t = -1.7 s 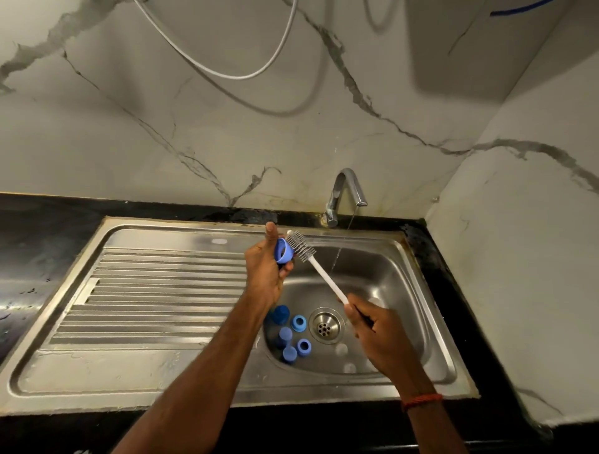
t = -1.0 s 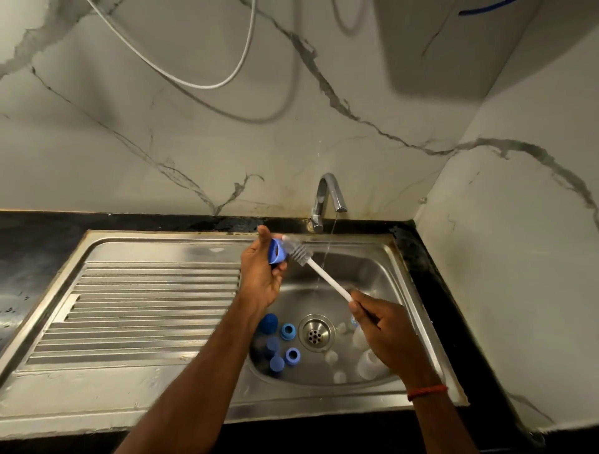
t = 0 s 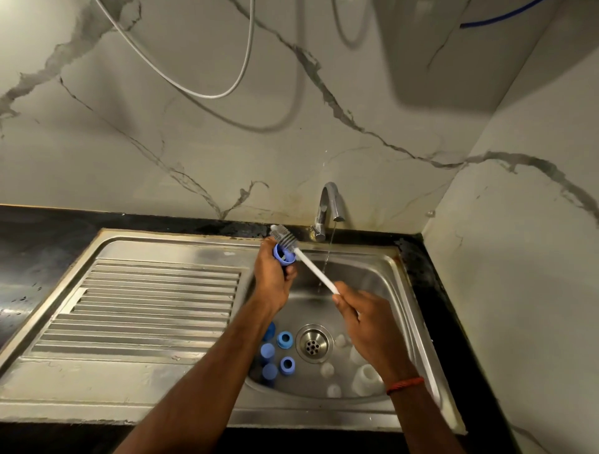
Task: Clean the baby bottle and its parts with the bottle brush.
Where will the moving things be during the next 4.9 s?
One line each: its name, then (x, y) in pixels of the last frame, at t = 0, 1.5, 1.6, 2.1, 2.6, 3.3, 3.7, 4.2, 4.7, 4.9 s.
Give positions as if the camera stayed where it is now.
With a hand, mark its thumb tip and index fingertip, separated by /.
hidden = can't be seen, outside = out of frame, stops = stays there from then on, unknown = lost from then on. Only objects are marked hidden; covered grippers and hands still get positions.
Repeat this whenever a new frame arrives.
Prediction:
white bottle brush: (320, 275) (365, 299) (364, 300) (359, 306) (360, 301) (351, 280) (351, 280) (351, 275) (350, 284) (349, 283)
periwinkle bottle screw ring: (284, 254) (310, 362) (312, 365) (315, 384) (311, 392) stops
left hand: (276, 243)/(290, 247) (313, 373)/(314, 358) (313, 374)/(315, 361) (312, 388)/(314, 378) (317, 380)/(315, 366) (274, 365)/(269, 354) (272, 362)/(270, 354) (276, 367)/(271, 348) (276, 364)/(276, 354) (274, 358)/(272, 354)
right hand: (334, 297)/(329, 283) (376, 323)/(374, 318) (376, 324)/(373, 318) (370, 329)/(369, 322) (373, 323)/(370, 317) (363, 294)/(360, 294) (362, 295)/(360, 297) (364, 291)/(361, 294) (362, 302)/(359, 298) (362, 299)/(359, 296)

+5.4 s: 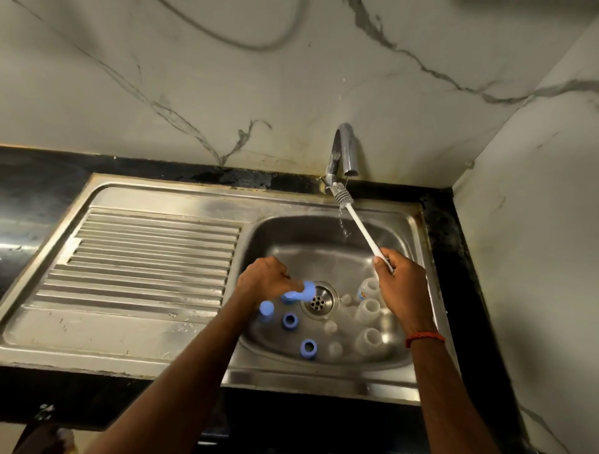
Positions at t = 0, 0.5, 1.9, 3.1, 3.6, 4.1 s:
white bottle brush: (365, 232) (342, 249) (331, 259) (336, 248) (316, 261) (336, 245)
periwinkle bottle cap: (301, 292) (302, 227) (270, 238) (280, 223) (278, 230) (278, 223)
left hand: (304, 285)/(287, 288) (299, 225)/(297, 216) (257, 217)/(268, 227) (272, 200)/(279, 213) (266, 207)/(273, 219) (266, 207)/(273, 212)
right hand: (378, 255)/(376, 252) (358, 269)/(351, 259) (351, 267)/(345, 252) (358, 258)/(354, 249) (335, 277)/(333, 278) (352, 256)/(350, 252)

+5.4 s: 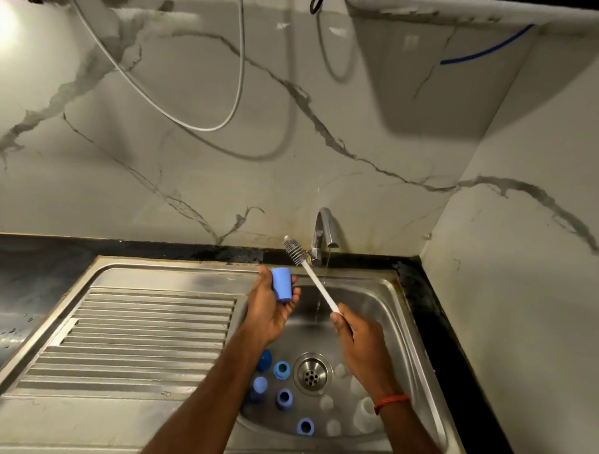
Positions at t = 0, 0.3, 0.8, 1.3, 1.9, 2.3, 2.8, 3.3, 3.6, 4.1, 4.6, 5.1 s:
white bottle brush: (322, 289) (308, 311) (306, 322) (306, 310) (301, 318) (301, 321) (307, 319) (309, 305) (304, 322) (307, 309) (305, 319) (312, 322)
periwinkle bottle cap: (282, 285) (263, 279) (258, 272) (270, 287) (261, 280) (254, 278) (260, 285) (269, 281) (260, 291) (272, 293) (260, 289) (259, 286)
left hand: (264, 267)/(289, 275) (249, 262)/(269, 265) (242, 257)/(260, 264) (256, 261)/(271, 268) (246, 253)/(265, 264) (239, 257)/(259, 265) (242, 264)/(263, 272) (259, 259)/(265, 267) (252, 274)/(265, 276) (263, 271)/(272, 275) (245, 273)/(260, 278) (255, 258)/(259, 268)
right hand: (332, 316)/(329, 319) (321, 327)/(316, 333) (320, 337)/(320, 349) (316, 329)/(320, 343) (313, 337)/(319, 352) (314, 336)/(319, 351) (319, 336)/(324, 354) (321, 325)/(328, 343) (315, 336)/(321, 353) (316, 326)/(321, 342) (314, 338)/(322, 356) (321, 341)/(329, 358)

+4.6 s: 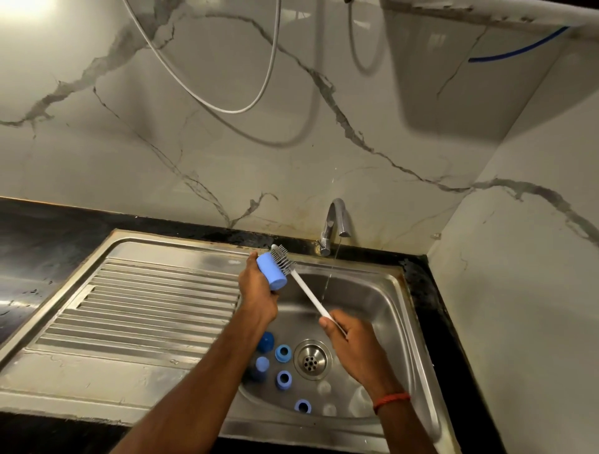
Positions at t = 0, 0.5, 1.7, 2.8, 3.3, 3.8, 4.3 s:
white bottle brush: (314, 301) (321, 304) (321, 293) (326, 293) (317, 291) stops
periwinkle bottle cap: (271, 271) (272, 267) (280, 264) (281, 266) (287, 265) (274, 253) (279, 262)
left hand: (259, 254)/(272, 261) (271, 238)/(272, 250) (275, 254)/(282, 260) (276, 259)/(282, 261) (270, 249)/(298, 266) (259, 239)/(282, 258) (266, 242)/(285, 261)
right hand: (322, 319)/(329, 336) (329, 322)/(335, 340) (328, 314)/(334, 332) (336, 312)/(342, 330) (323, 309)/(327, 322) (326, 312)/(332, 326) (329, 310)/(334, 324)

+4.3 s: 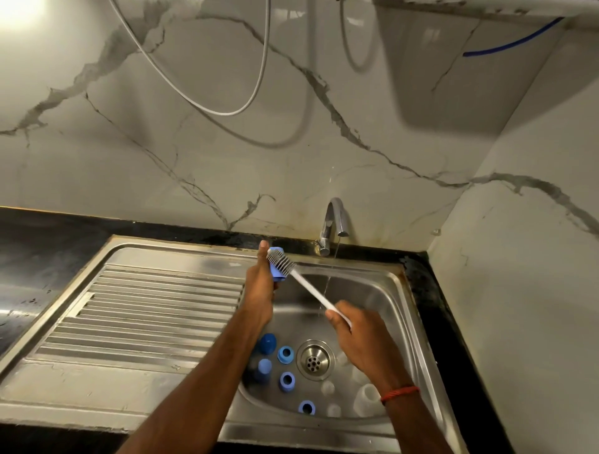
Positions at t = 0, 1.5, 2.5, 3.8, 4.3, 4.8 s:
white bottle brush: (318, 295) (318, 310) (363, 316) (357, 340) (364, 340) (390, 329)
periwinkle bottle cap: (277, 263) (265, 269) (292, 309) (279, 394) stops
left hand: (263, 244)/(283, 262) (250, 255)/(262, 261) (298, 301)/(289, 293) (285, 388)/(284, 383) (285, 395)/(282, 378) (347, 361)/(341, 351)
right hand: (329, 310)/(334, 324) (326, 319)/(337, 333) (370, 333)/(379, 349) (367, 357)/(372, 365) (374, 358)/(379, 365) (400, 346)/(406, 354)

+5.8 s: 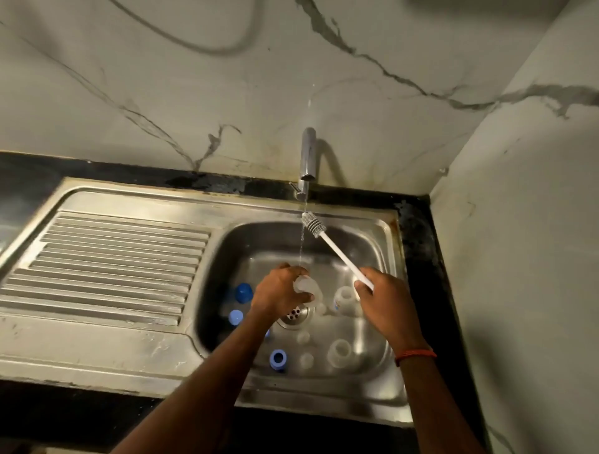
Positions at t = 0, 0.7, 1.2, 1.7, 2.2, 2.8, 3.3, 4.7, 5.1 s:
white bottle brush: (345, 260) (336, 237) (317, 258) (292, 279) (283, 275) (274, 259) (248, 264) (245, 259) (250, 244)
clear baby bottle: (307, 289) (276, 253) (248, 239) (246, 248) (245, 238) (232, 237) (203, 225) (206, 224) (212, 217)
left hand: (314, 298)/(308, 275) (279, 254)/(268, 237) (261, 254)/(254, 228) (248, 261)/(254, 232) (257, 262)/(243, 205) (169, 208)/(226, 205) (136, 191)/(189, 189) (147, 193)/(202, 201) (168, 199)/(215, 200)
right hand: (360, 283)/(357, 279) (346, 260)/(344, 255) (332, 278)/(333, 262) (306, 296)/(303, 282) (290, 285)/(293, 285) (291, 275)/(283, 259) (263, 269)/(255, 276) (249, 264)/(252, 265) (260, 255)/(261, 250)

